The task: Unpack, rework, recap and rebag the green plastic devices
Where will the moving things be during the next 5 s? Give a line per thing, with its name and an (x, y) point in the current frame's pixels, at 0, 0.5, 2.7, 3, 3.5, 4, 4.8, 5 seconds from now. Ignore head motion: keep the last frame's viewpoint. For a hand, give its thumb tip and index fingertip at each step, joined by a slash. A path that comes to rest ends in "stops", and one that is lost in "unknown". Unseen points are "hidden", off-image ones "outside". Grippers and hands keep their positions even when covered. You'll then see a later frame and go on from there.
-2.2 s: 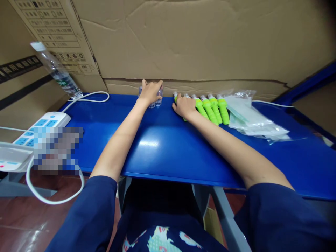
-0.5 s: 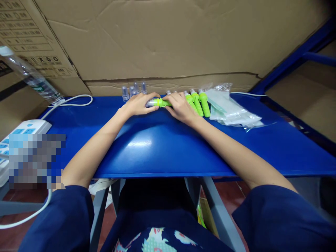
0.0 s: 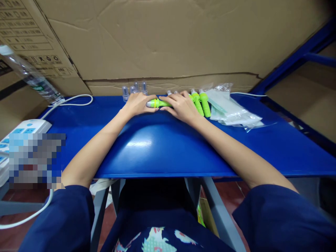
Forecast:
green plastic device: (161, 104) (162, 101) (172, 106) (160, 97) (161, 105) stops
clear plastic cap: (150, 104) (146, 101) (157, 106) (145, 98) (147, 104) (148, 103) (151, 103) (152, 104)
left hand: (156, 108)/(154, 99) (148, 106)/(148, 100) (164, 111)/(163, 99) (159, 102)/(153, 103) (152, 110)/(150, 105) (149, 111)/(149, 106) (155, 112)/(151, 109) (156, 111)/(154, 107)
right hand: (162, 106)/(161, 98) (170, 101)/(169, 99) (173, 85)/(172, 104) (166, 101)/(167, 92) (162, 103)/(167, 107) (158, 105)/(169, 111) (158, 106)/(168, 101) (159, 109)/(172, 108)

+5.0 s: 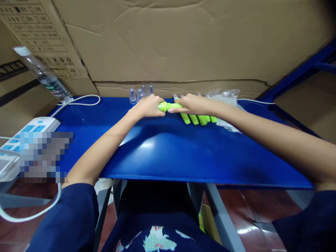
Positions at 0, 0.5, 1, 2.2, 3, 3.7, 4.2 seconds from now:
green plastic device: (170, 107) (166, 114) (162, 121) (163, 112) stops
green plastic device: (184, 115) (184, 115) (184, 115) (179, 108) (177, 116) (181, 116) (190, 93)
clear plastic cap: (159, 106) (153, 107) (157, 99) (157, 95) stops
left hand: (162, 114)/(160, 110) (165, 103)/(156, 106) (159, 93)/(159, 97) (145, 97)/(145, 95) (149, 108)/(148, 100) (149, 102)/(140, 100) (148, 86)/(148, 90)
right hand: (166, 112)/(178, 111) (169, 120)/(172, 116) (156, 125)/(163, 126) (178, 105)/(180, 100) (169, 110)/(174, 101) (173, 111)/(173, 103) (183, 98)/(178, 85)

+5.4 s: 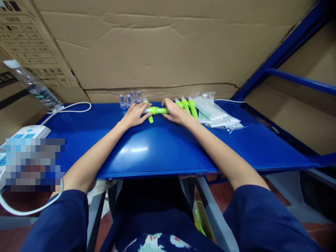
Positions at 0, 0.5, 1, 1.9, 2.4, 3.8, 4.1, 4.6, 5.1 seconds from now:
green plastic device: (159, 111) (158, 110) (158, 109) (156, 107) (155, 110) (151, 113) (149, 114) (155, 102) (160, 111)
clear plastic cap: (148, 111) (146, 109) (146, 109) (141, 109) (140, 111) (139, 113) (137, 114) (140, 94) (155, 100)
left hand: (151, 114)/(151, 105) (150, 114)/(149, 104) (150, 114)/(150, 103) (148, 112)/(145, 107) (150, 117)/(143, 110) (149, 118)/(141, 109) (146, 118)/(138, 111) (145, 107)/(137, 90) (131, 105)/(129, 93)
right hand: (161, 114)/(158, 107) (161, 115)/(158, 107) (162, 111)/(159, 108) (165, 105)/(166, 106) (163, 105)/(164, 112) (157, 112)/(161, 118) (154, 117)/(157, 114) (161, 101)/(163, 113) (159, 107)/(160, 117)

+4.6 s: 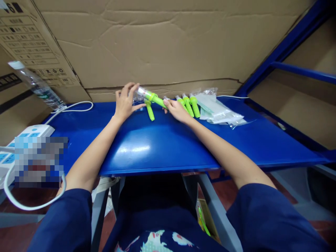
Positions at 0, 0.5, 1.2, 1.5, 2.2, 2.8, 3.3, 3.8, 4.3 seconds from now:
green plastic device: (156, 99) (161, 108) (156, 110) stops
green plastic device: (170, 104) (170, 104) (172, 106) (175, 115) (175, 116) (170, 108) (160, 110) (157, 111) (154, 105)
clear plastic cap: (141, 92) (155, 97) stops
clear plastic cap: (123, 99) (123, 99) (123, 99) (124, 101) (123, 100) (125, 94) (143, 110) (148, 111) (138, 107)
left hand: (146, 104)/(138, 87) (132, 103)/(130, 91) (126, 103)/(123, 90) (126, 101)/(125, 94) (128, 104)/(122, 95) (136, 92)/(122, 93) (152, 113)/(146, 107) (155, 117)/(151, 107) (147, 108)/(140, 106)
right hand: (162, 98)/(164, 111) (160, 104)/(161, 114) (171, 105)/(169, 99) (171, 104)/(171, 102) (171, 113)/(169, 105) (166, 111)/(160, 103) (157, 113)/(154, 104) (159, 111)/(155, 106) (162, 108)/(161, 101)

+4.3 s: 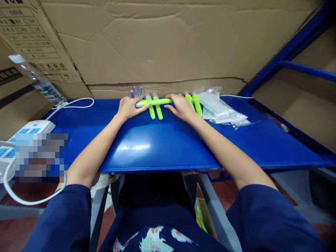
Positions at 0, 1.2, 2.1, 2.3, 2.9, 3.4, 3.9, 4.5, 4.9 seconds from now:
green plastic device: (156, 102) (158, 105) (159, 105) (162, 111) (161, 106) (162, 105) (162, 105) stops
clear plastic cap: (140, 104) (141, 106) (142, 107) (146, 108) (139, 100) (145, 99) (146, 100) (141, 100) (143, 104)
left hand: (148, 105)/(142, 104) (150, 110)/(142, 106) (151, 112)/(144, 107) (155, 110)/(147, 108) (151, 104)/(142, 104) (160, 103)/(152, 100) (160, 103)/(152, 104) (141, 93)/(140, 103) (151, 101)/(147, 106)
right hand: (164, 106)/(163, 99) (165, 100)/(168, 107) (162, 102)/(166, 108) (158, 115)/(157, 102) (158, 110)/(157, 101) (156, 108)/(159, 99) (156, 109)/(158, 100) (160, 109)/(161, 100) (160, 111)/(160, 103)

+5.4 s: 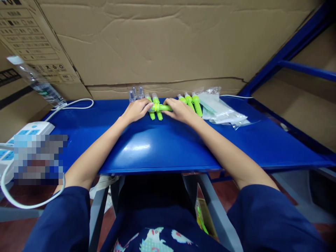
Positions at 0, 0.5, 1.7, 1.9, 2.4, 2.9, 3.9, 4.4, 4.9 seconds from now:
green plastic device: (163, 108) (164, 110) (161, 108) (165, 110) (158, 109) (162, 111) (159, 109) (156, 102) (166, 108)
clear plastic cap: (150, 107) (153, 110) (149, 109) (152, 108) (143, 109) (150, 107) (147, 106) (141, 105) (153, 108)
left hand: (154, 106)/(152, 105) (156, 115)/(156, 105) (153, 114)/(152, 104) (154, 113)/(156, 103) (150, 115)/(148, 106) (152, 112)/(153, 103) (150, 112)/(150, 104) (150, 107)/(142, 103) (162, 111)/(149, 108)
right hand: (163, 111)/(161, 106) (163, 111)/(163, 110) (164, 109)/(163, 109) (162, 106)/(166, 117) (161, 111)/(161, 107) (160, 104)/(163, 118) (161, 105)/(164, 115) (162, 106)/(162, 100) (168, 97)/(173, 111)

